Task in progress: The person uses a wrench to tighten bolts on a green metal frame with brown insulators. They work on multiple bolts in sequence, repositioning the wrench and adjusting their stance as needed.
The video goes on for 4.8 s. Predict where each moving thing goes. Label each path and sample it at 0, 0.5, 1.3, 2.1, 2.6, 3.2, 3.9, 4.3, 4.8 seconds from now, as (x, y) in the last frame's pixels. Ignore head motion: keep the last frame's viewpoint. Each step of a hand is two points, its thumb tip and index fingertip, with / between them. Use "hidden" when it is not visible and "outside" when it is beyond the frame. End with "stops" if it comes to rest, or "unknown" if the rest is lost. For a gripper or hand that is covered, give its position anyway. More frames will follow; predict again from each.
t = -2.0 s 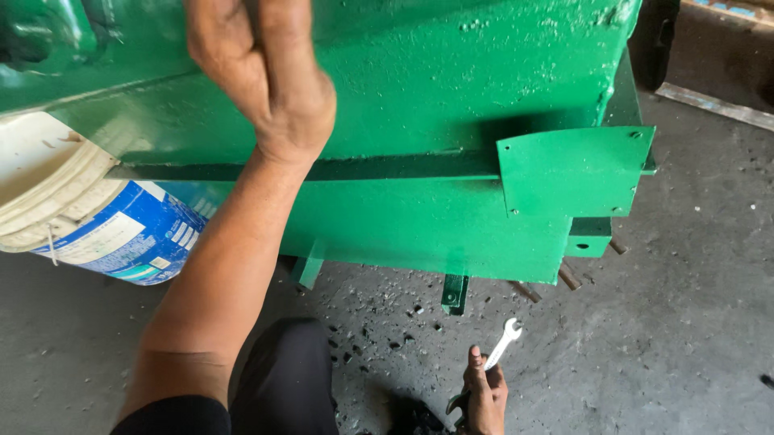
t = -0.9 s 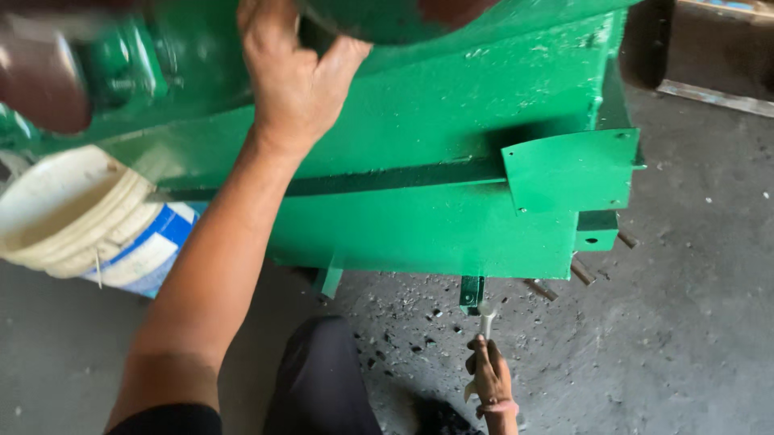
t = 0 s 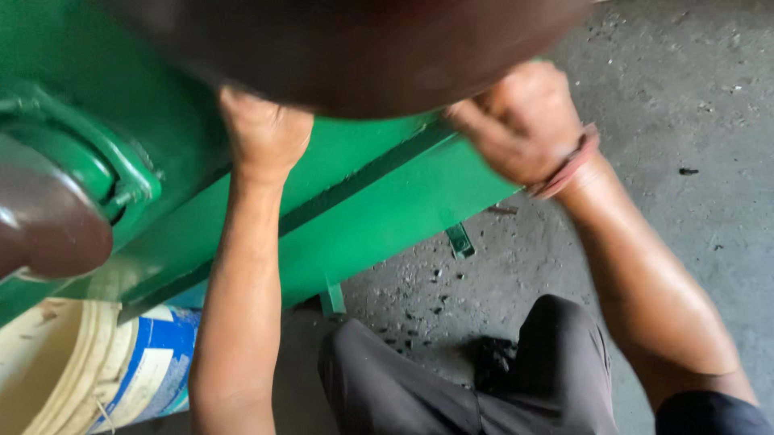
silver open-ended wrench: (421, 164) (407, 52) (469, 37) (415, 49) (439, 66) (389, 87) (408, 39) (440, 51) (394, 60)
right hand: (442, 105)/(468, 116) (487, 61)/(479, 58) (487, 34)/(485, 54) (432, 67)/(448, 116) (450, 76)/(477, 111) (393, 83)/(401, 136) (447, 41)/(450, 65) (458, 63)/(478, 103) (397, 61)/(402, 111)

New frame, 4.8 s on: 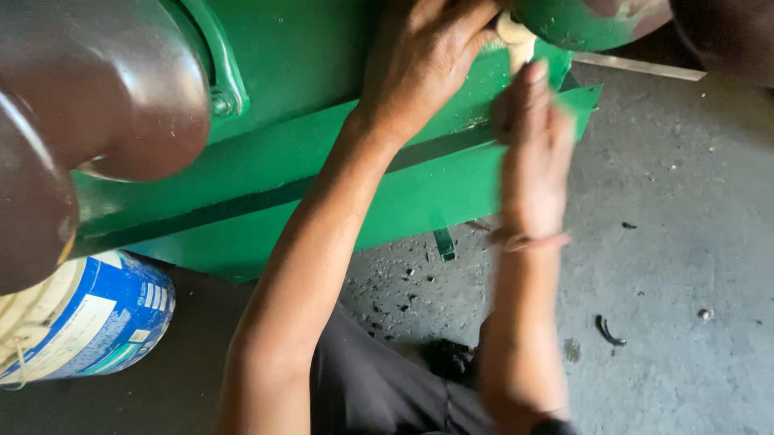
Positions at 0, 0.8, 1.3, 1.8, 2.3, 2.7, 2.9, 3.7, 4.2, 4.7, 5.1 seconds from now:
silver open-ended wrench: (521, 54) (534, 46) (525, 36) (527, 41) (518, 37) (523, 65) (544, 60) (550, 46) (527, 34) (527, 70) (505, 39)
left hand: (496, 29)/outside (493, 36)/(497, 7) (497, 31)/(504, 2) (498, 32)/(501, 4) (500, 34)/outside (507, 24)/outside (498, 39)/(505, 9) (529, 17)/outside (500, 30)/outside unknown
right hand: (532, 56)/(501, 106) (564, 68)/(549, 126) (542, 51)/(543, 102) (553, 64)/(540, 124) (590, 69)/(580, 55) (531, 92)/(503, 140) (576, 76)/(569, 115) (549, 93)/(526, 123) (601, 48)/(601, 70) (521, 104)/(501, 136) (562, 52)/(557, 38)

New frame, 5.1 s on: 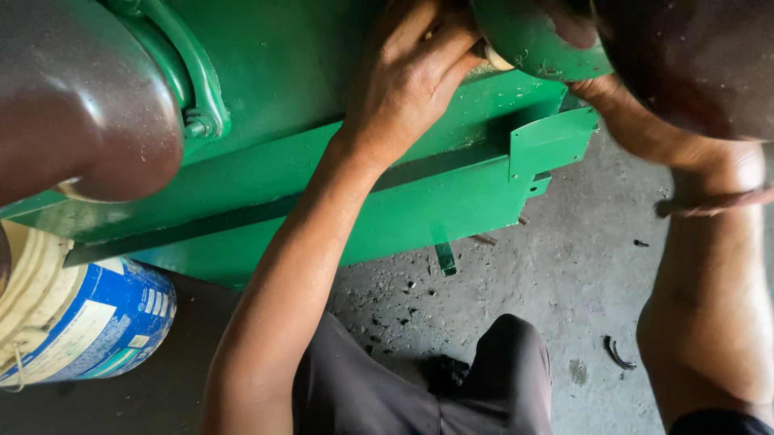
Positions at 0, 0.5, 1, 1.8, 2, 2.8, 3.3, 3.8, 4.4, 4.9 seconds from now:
silver open-ended wrench: (499, 59) (507, 104) (504, 65) (488, 65) (507, 60) hidden hidden (490, 60) (583, 111) (569, 132)
left hand: (481, 53)/(483, 26) (496, 59)/(500, 37) (484, 61)/(484, 32) (473, 49)/(472, 26) (482, 60)/(483, 32) (479, 64)/(470, 38) (489, 73)/(475, 42) (493, 62)/(475, 29) (506, 73)/(502, 33) (475, 89)/(460, 74)
right hand: (558, 74)/(554, 58) (511, 95)/(492, 138) (571, 70)/(572, 103) (568, 102)/(565, 70) (549, 69)/(550, 59) (600, 60)/(610, 73) (688, 46)/(699, 35) (594, 88)/(603, 42) (580, 134)/(616, 84) (543, 133)/(569, 123)

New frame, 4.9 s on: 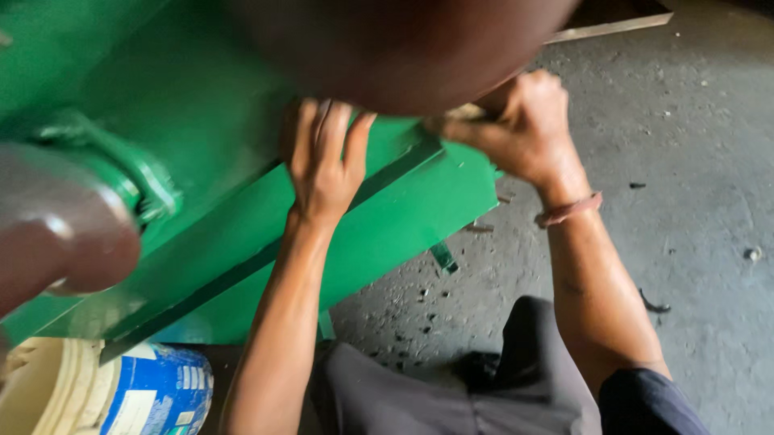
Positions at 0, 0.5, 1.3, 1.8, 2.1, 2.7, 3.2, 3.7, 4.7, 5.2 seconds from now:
silver open-ended wrench: (469, 112) (496, 297) (457, 38) (592, 40) (463, 32) (432, 47) (415, 48) (440, 293) (467, 249) outside
left hand: (370, 105)/(350, 99) (374, 89)/(366, 95) (391, 96)/(378, 64) (397, 92)/(383, 59) (399, 95)/(386, 62) (405, 88)/(393, 53) (388, 92)/(378, 78) (399, 32)/(391, 32) (403, 159)/(392, 144) unknown
right hand: (447, 121)/(468, 105) (477, 281)/(468, 294) (480, 49)/(505, 90) (442, 12)/(476, 52) (459, 23)/(497, 81) (441, 25)/(453, 80) (442, 70)/(434, 96) (441, 281)/(445, 298) (466, 238)/(469, 264) (462, 11)/(501, 32)

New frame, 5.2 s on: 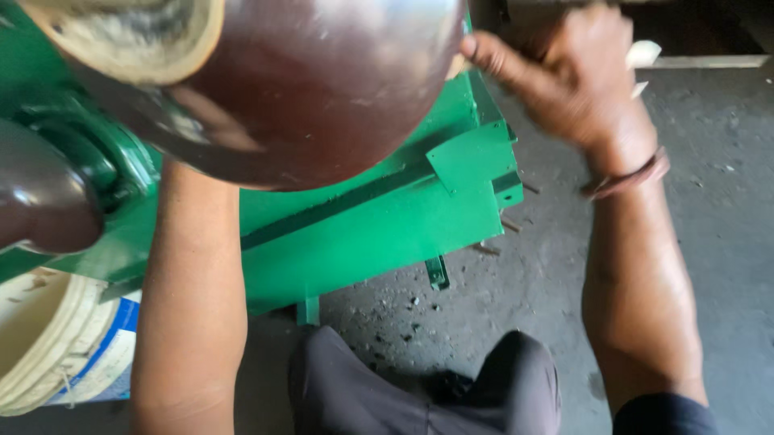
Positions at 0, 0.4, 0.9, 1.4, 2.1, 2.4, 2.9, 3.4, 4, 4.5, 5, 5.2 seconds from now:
silver open-ended wrench: (639, 56) (656, 50) (676, 43) (568, 53) (431, 66) (623, 56) (600, 97) (603, 108) (607, 121) (625, 52) (572, 130) (458, 70)

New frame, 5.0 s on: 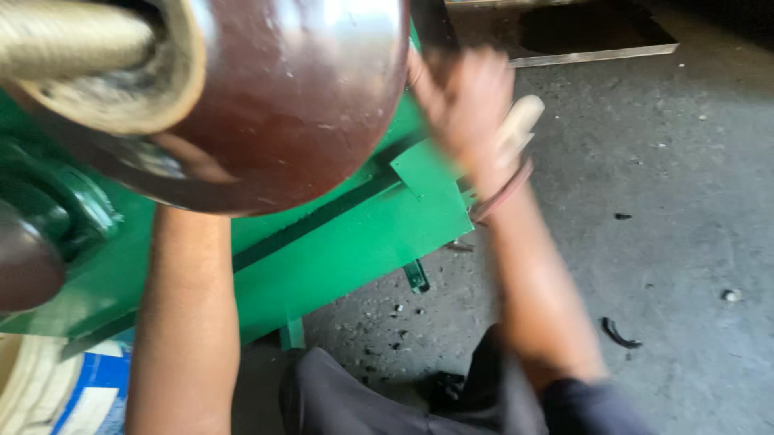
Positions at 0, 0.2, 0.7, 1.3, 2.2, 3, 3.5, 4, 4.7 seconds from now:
silver open-ended wrench: (516, 127) (408, 83) (544, 43) (550, 46) (427, 309) hidden hidden (585, 33) hidden
right hand: (411, 61)/(436, 95) (405, 80)/(428, 111) (373, 49)/(418, 71) (396, 27)/(423, 38) (431, 302)/(436, 333) (423, 42)/(444, 41) (395, 132)/(440, 140) (447, 76)/(500, 79) (386, 94)/(384, 108)

